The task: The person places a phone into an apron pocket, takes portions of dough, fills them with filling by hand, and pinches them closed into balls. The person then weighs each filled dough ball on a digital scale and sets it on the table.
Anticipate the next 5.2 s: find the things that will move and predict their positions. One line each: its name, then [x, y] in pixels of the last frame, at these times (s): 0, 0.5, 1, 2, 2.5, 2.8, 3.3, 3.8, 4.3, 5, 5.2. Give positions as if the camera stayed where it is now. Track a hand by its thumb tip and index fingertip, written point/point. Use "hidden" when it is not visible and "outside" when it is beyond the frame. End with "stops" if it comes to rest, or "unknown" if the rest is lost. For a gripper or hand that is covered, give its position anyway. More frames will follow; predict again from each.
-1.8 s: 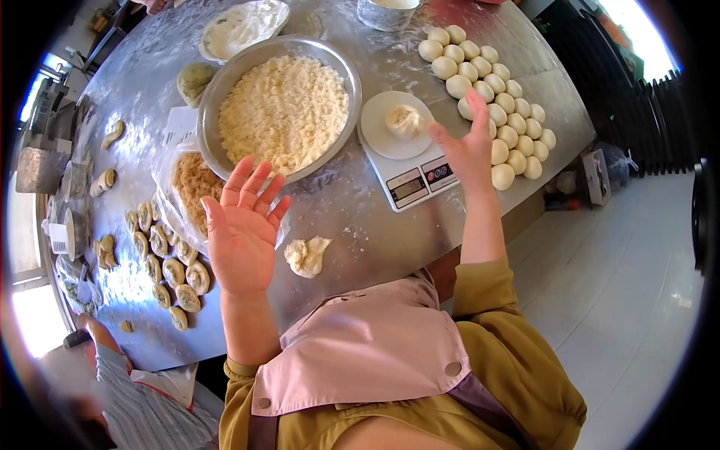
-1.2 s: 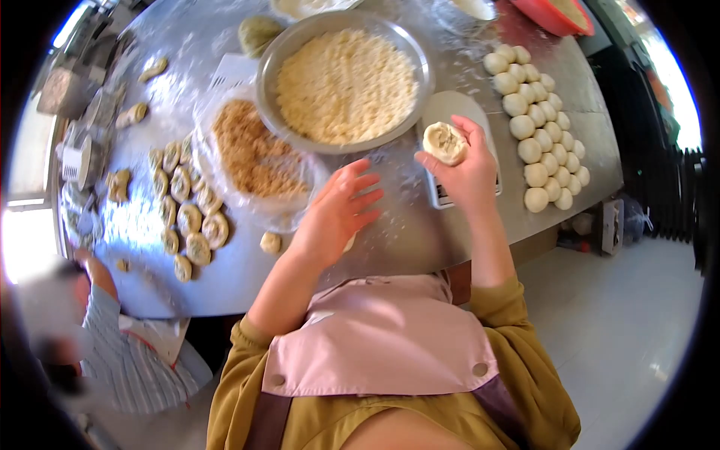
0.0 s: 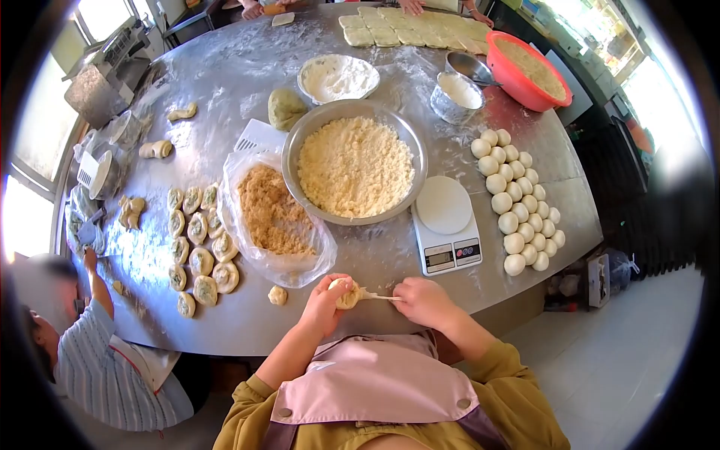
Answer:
filled pale dough ball: [344, 294] [346, 279] [336, 262] [349, 241] [358, 245] [351, 249] [312, 250] [322, 254] [355, 270] [358, 274] [369, 280]
left hand: [348, 279]/[349, 277] [329, 257]/[351, 258] [335, 252]/[346, 240] [344, 244]/[348, 217] [291, 230]/[314, 191] [328, 240]/[364, 227] [270, 223]/[305, 227] [268, 243]/[304, 222] [273, 246]/[321, 233] [294, 253]/[324, 239] [294, 266]/[337, 231]
right hand: [396, 301]/[399, 296] [355, 276]/[354, 267] [352, 283]/[361, 230] [372, 222]/[355, 198] [361, 227]/[360, 210] [358, 225]/[365, 179] [320, 260]/[334, 217] [323, 256]/[316, 234] [344, 259]/[317, 246] [345, 268]/[320, 244] [345, 260]/[321, 249]

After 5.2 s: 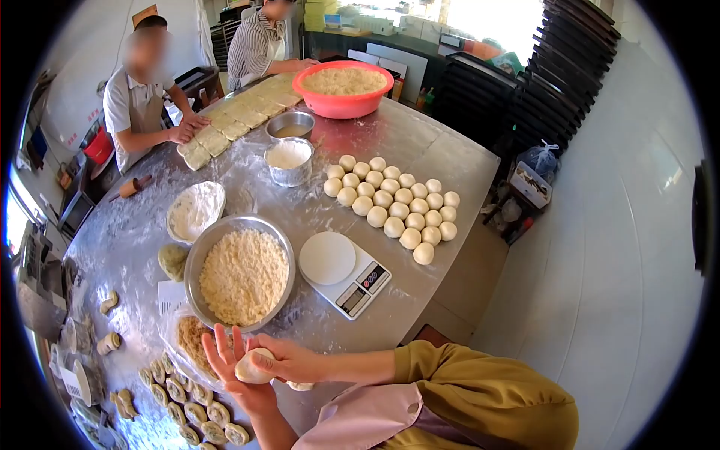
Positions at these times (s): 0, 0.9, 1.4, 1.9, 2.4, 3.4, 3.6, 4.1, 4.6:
filled pale dough ball: [255, 367] [317, 310] [461, 184] [455, 185] stops
left hand: [216, 381]/[232, 344] [239, 342]/[255, 305] [268, 327]/[271, 316] [283, 331]/[288, 323] [271, 358]/[275, 347] [212, 437]/[227, 446] [206, 420]/[220, 431] [231, 357]/[239, 364] [245, 349]/[253, 357]
right hand: [252, 358]/[243, 358] [322, 288]/[312, 300] [458, 174]/[467, 179] [438, 174]/[450, 176] [370, 241]/[373, 226] [273, 388]/[269, 381] [276, 382]/[272, 377] [299, 355]/[296, 348] [305, 354]/[303, 347]

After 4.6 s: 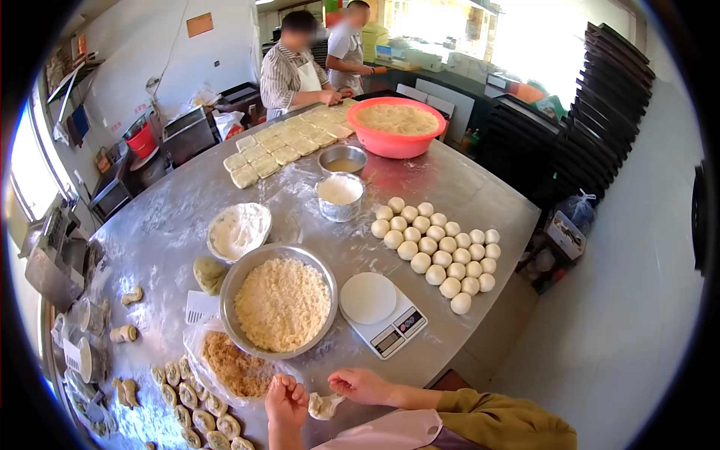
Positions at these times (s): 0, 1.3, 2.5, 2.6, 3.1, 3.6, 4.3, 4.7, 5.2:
dough round with green swirl: [242, 444] [242, 444] [242, 444] [242, 444] [242, 444] [242, 444] [243, 443] [243, 449] [243, 421]
left hand: [275, 375]/[283, 383] [285, 383]/[286, 383] [286, 382]/[287, 384] [280, 379]/[286, 387] [245, 351]/[251, 349] [219, 399]/[212, 390] [248, 441]/[240, 449] outside/[232, 438] [235, 418]/[232, 405]
right hand: [333, 387]/[332, 380] [340, 370]/[334, 359] [365, 342]/[369, 331] [359, 344]/[362, 334] [325, 357]/[326, 348] [312, 350]/[313, 339] [274, 391]/[263, 383] [260, 394]/[260, 392] [254, 380]/[253, 375]

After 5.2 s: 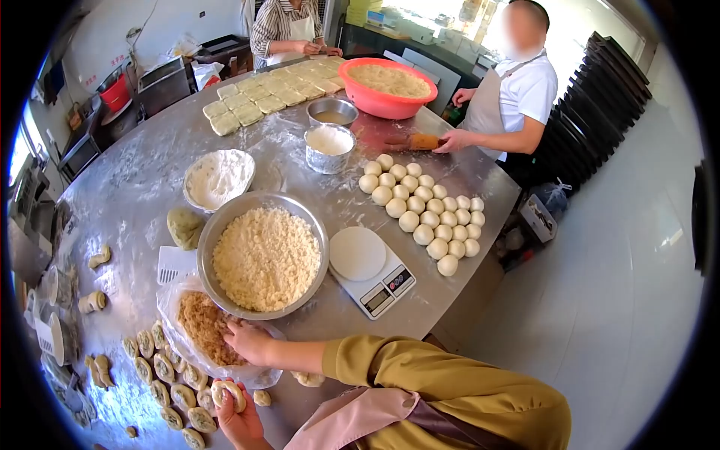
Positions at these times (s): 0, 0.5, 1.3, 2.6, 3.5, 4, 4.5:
dough round with green swirl: [228, 395] [215, 380] [190, 358] [219, 305] [236, 279] [235, 285] [248, 290]
left hand: [221, 393]/[215, 378] [209, 383]/[210, 367] [214, 345]/[214, 333] [227, 297]/[232, 285] [241, 269]/[244, 258] [233, 273]/[249, 264] [251, 275]/[256, 262]
right hand: [237, 346]/[234, 341] [219, 350]/[219, 345] [226, 350]/[211, 337] [272, 279]/[272, 277] [257, 269]/[246, 256] [262, 312]/[243, 254] [256, 289]/[249, 272]

